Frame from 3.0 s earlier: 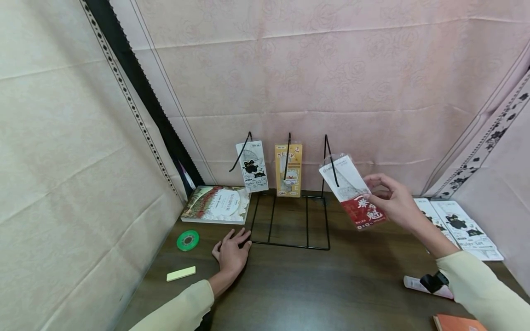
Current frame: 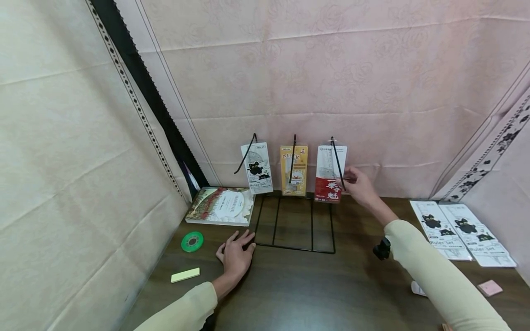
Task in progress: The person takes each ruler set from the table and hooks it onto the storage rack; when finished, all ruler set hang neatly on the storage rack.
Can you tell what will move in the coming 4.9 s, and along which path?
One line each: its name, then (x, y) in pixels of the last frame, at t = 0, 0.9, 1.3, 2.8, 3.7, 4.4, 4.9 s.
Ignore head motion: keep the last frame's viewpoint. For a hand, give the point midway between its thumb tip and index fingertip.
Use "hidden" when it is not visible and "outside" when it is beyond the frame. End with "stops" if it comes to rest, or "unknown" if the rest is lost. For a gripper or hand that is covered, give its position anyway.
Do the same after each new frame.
right hand: (336, 177) (398, 182) (436, 199) (444, 227) unknown

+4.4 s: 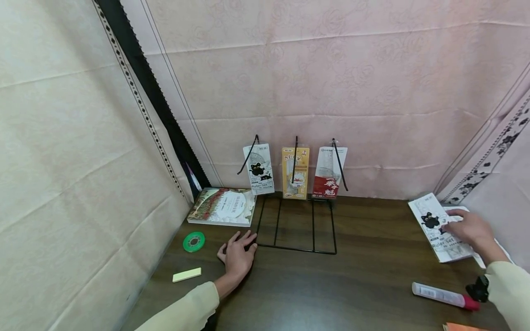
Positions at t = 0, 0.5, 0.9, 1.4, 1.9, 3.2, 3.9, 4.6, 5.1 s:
white ruler set with black cartoon: (438, 227) (434, 226) (425, 220) (414, 211) (389, 209) (318, 210) (284, 213) (267, 203) (270, 200)
right hand: (446, 221) (438, 218) (425, 214) (414, 207) (394, 208) (329, 209) (296, 213) (280, 201) (281, 198)

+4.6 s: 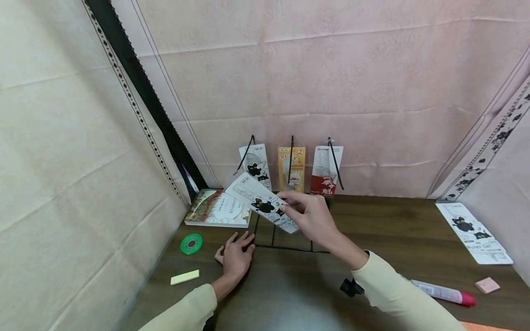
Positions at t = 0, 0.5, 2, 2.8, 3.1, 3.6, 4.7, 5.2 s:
white ruler set with black cartoon: (263, 203) (266, 200) (266, 193) (263, 186) (261, 185) (255, 183) (252, 178) (255, 177)
right hand: (276, 201) (278, 198) (275, 192) (270, 186) (267, 184) (263, 186) (259, 182) (263, 187)

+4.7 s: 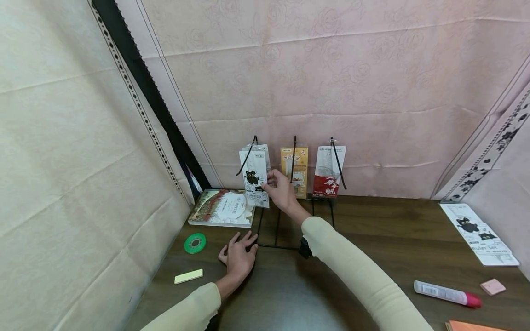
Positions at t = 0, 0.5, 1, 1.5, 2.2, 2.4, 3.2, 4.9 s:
right hand: (262, 182) (266, 187) (284, 195) (336, 204) (458, 209) (473, 215) (479, 240) unknown

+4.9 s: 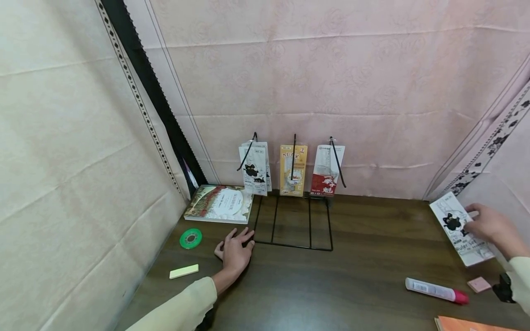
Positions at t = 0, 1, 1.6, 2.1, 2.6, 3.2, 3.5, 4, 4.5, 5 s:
white ruler set with black cartoon: hidden (427, 221) (398, 219) (365, 215) (345, 216) (328, 217) (320, 218) (317, 213) (322, 209) (320, 206)

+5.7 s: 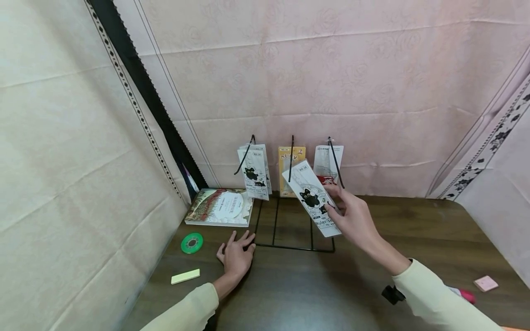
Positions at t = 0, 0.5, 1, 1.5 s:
white ruler set with black cartoon: (312, 199) (310, 193) (305, 189) (299, 186)
right hand: (322, 197) (320, 191) (315, 188) (308, 186)

